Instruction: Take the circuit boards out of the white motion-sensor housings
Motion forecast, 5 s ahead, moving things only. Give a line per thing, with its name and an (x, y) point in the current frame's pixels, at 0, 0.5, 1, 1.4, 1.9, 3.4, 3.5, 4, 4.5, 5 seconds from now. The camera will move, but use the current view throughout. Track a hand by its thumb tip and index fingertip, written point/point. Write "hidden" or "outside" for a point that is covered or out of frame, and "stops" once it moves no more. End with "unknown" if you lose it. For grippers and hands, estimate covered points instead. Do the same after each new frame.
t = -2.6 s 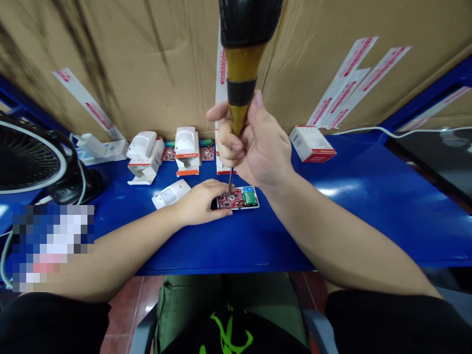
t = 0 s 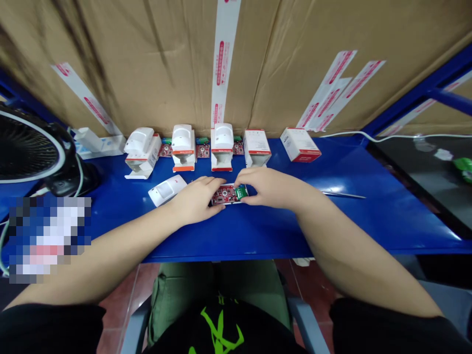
red circuit board with green battery: (229, 195) (230, 199) (230, 195) (229, 191) (225, 193) (250, 206) stops
white sensor back plate: (229, 200) (230, 205) (233, 199) (231, 200) (233, 201) (214, 199) stops
white sensor front cover: (167, 190) (167, 190) (167, 190) (167, 190) (167, 190) (167, 190) (167, 190) (173, 194) (170, 194) (200, 193)
left hand: (222, 205)/(226, 185) (223, 209)/(227, 187) (223, 210)/(228, 189) (227, 208)/(227, 188) (225, 204)/(223, 191) (221, 213)/(218, 184) (222, 214)/(219, 184) (184, 176)/(191, 168) (179, 196)/(180, 185) (213, 181)/(207, 177)
right hand: (244, 198)/(236, 196) (246, 203)/(235, 196) (239, 185)/(238, 184) (234, 176)/(241, 171) (227, 196)/(234, 180) (246, 197)/(232, 189) (246, 196)/(232, 188) (248, 222)/(234, 197) (237, 208)/(230, 193) (216, 207)/(200, 190)

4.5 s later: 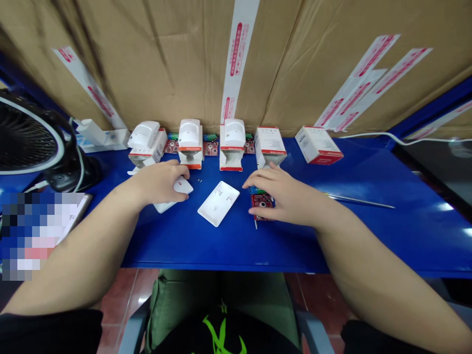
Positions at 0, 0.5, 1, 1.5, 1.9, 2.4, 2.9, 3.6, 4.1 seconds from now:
red circuit board with green battery: (262, 204) (264, 207) (266, 211) (269, 217) stops
white sensor front cover: (174, 194) (214, 197) (244, 204) (269, 188) (269, 190) (269, 191) (269, 192) (265, 191) (263, 170)
left hand: (184, 195)/(185, 183) (223, 181)/(216, 177) (238, 185)/(234, 182) (200, 184)/(204, 181) (195, 181)/(201, 184) (191, 188)/(200, 189) (208, 220)/(220, 222) (209, 236)/(214, 221) (212, 232)/(211, 223)
right hand: (247, 212)/(239, 194) (225, 210)/(209, 191) (233, 194)/(228, 195) (259, 173)/(258, 172) (259, 175)/(260, 176) (259, 176)/(256, 178) (258, 177)/(256, 178) (263, 185)/(271, 178) (266, 174)/(282, 173)

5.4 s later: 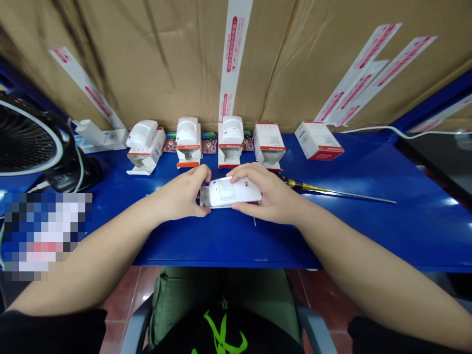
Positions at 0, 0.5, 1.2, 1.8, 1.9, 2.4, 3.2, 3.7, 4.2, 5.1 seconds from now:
red circuit board with green battery: (266, 213) (266, 213) (266, 213) (266, 213) (266, 213) (266, 213) (266, 213) (266, 213) (257, 208) (319, 153)
white sensor back plate: (206, 198) (218, 203) (221, 203) (216, 204) (216, 205) (287, 164) (270, 138) stops
white sensor front cover: (234, 192) (220, 194) (222, 194) (217, 195) (217, 197) (288, 155) (270, 131) stops
left hand: (207, 210)/(206, 186) (207, 207)/(214, 185) (206, 206)/(213, 189) (223, 216)/(217, 180) (225, 217)/(218, 181) (215, 177)/(208, 172) (213, 193)/(211, 189) (214, 196)/(212, 190) (212, 202)/(212, 191) (211, 204)/(212, 191)
right hand: (234, 205)/(231, 186) (221, 206)/(215, 193) (232, 203)/(218, 189) (223, 217)/(210, 193) (217, 229)/(209, 194) (281, 181)/(279, 141) (269, 147)/(258, 123) (265, 215)/(253, 182) (260, 224)/(244, 210) (303, 168)/(294, 157)

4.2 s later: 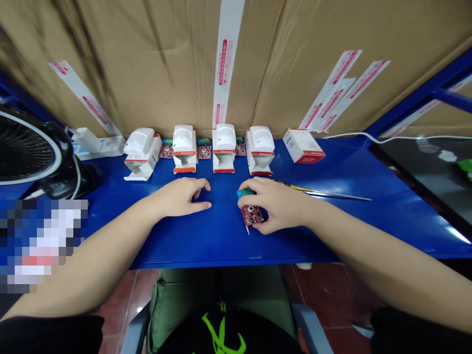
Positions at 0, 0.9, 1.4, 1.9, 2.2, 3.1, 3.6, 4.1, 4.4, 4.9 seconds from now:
red circuit board with green battery: (251, 209) (300, 159) (283, 160) (280, 155) (277, 150) stops
white and red product box: (303, 146) (303, 146) (303, 146) (303, 146) (303, 146) (245, 169) (209, 184) (210, 178) (212, 180) (219, 178)
left hand: (209, 205)/(208, 195) (208, 207)/(208, 195) (208, 208)/(209, 196) (208, 209)/(209, 197) (208, 208)/(208, 196) (207, 205)/(209, 196) (215, 207)/(213, 161) (213, 199)/(212, 167) (209, 188)/(212, 163) (216, 185)/(220, 164)
right hand: (254, 224)/(239, 212) (290, 172)/(282, 162) (278, 172)/(269, 163) (276, 168)/(272, 154) (273, 161)/(267, 146) unknown

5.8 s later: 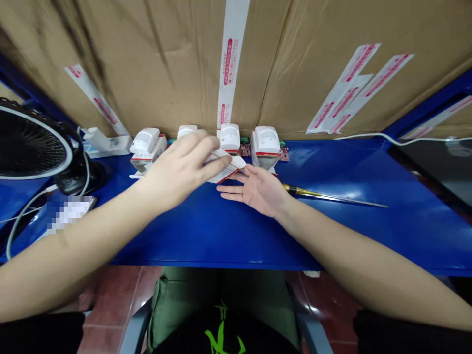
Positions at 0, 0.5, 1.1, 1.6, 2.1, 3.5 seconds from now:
white and red product box: (220, 166) (225, 172) (216, 167) (217, 170) (216, 165) (211, 186)
left hand: (213, 170)/(235, 165) (237, 198)/(232, 157) (204, 183)/(196, 150) (203, 174)/(197, 151) (196, 172)/(188, 150) (186, 191)/(182, 169)
right hand: (240, 164)/(224, 166) (240, 159)/(221, 172) (235, 166)/(229, 171) (235, 167)/(232, 172) (250, 166)/(258, 169) unknown

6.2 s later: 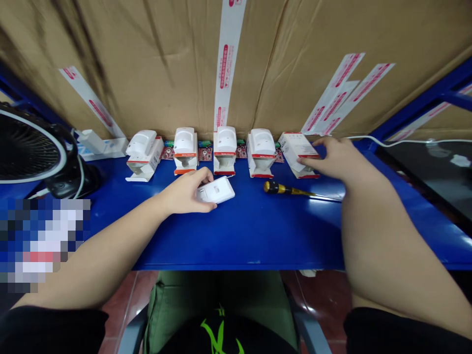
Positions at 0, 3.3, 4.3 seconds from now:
left hand: (213, 206)/(209, 187) (211, 214)/(220, 176) (101, 270)/(105, 265)

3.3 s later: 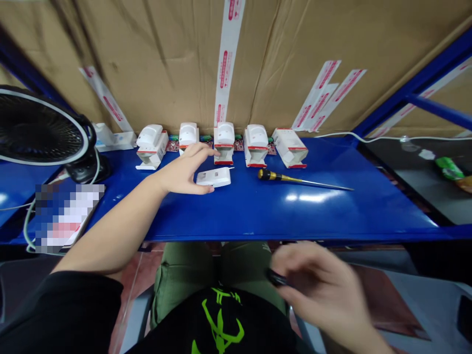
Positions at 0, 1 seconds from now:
left hand: (213, 191)/(220, 161) (123, 234)/(126, 231)

